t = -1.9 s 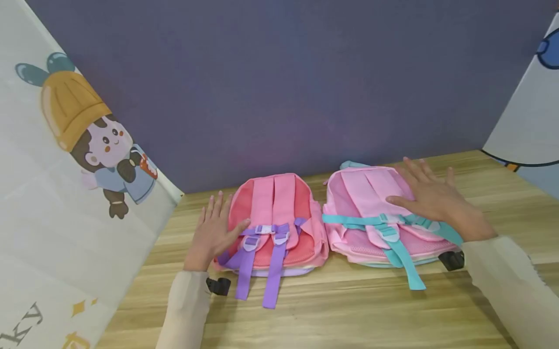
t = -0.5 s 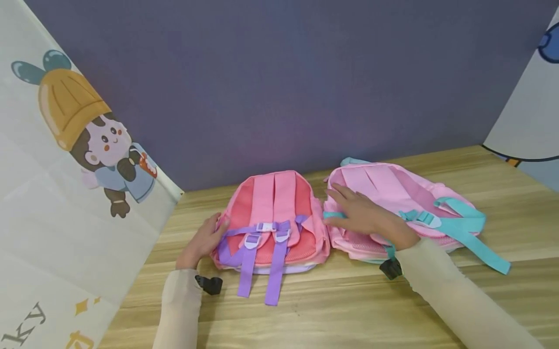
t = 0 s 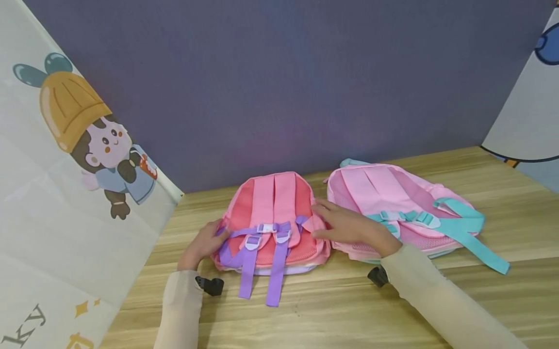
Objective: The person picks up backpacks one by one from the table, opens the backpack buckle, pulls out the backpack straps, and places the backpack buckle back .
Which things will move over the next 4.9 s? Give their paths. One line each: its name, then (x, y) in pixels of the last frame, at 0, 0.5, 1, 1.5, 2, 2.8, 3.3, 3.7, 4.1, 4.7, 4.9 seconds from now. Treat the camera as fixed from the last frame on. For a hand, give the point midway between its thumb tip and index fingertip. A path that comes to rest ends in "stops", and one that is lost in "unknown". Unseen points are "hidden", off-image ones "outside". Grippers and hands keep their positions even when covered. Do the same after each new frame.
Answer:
coral pink backpack with purple straps: (273, 223) (275, 223) (287, 220) (298, 217) (303, 217) (316, 215) (323, 215) (329, 214) stops
light pink backpack with teal straps: (396, 211) (396, 212) (408, 210) (419, 206) (424, 205) (438, 202) (446, 201) (448, 201) (450, 200) stops
left hand: (229, 228) (233, 230) (244, 224) (259, 225) (265, 227) (280, 228) (288, 229) (292, 230) stops
right hand: (315, 220) (316, 222) (328, 220) (339, 216) (345, 215) (360, 212) (368, 211) unknown

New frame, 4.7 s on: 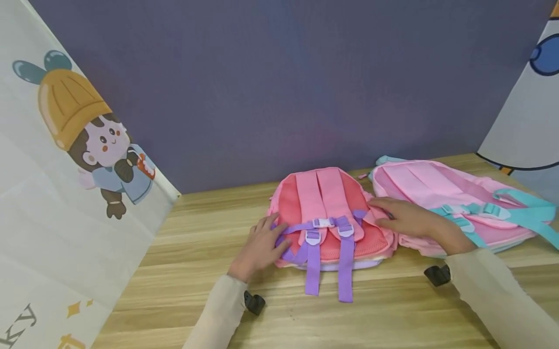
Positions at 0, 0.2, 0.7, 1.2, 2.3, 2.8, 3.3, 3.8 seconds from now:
left hand: (292, 234) (292, 236) (299, 228) (312, 220) (319, 221) (321, 222) stops
right hand: (375, 214) (372, 213) (359, 212) (343, 212) (329, 226) stops

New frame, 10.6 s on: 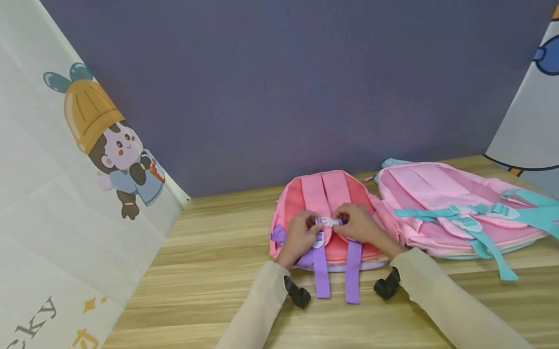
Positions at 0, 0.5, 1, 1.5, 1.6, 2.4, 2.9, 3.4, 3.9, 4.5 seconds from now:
right hand: (337, 227) (332, 221) (324, 223) (326, 223) stops

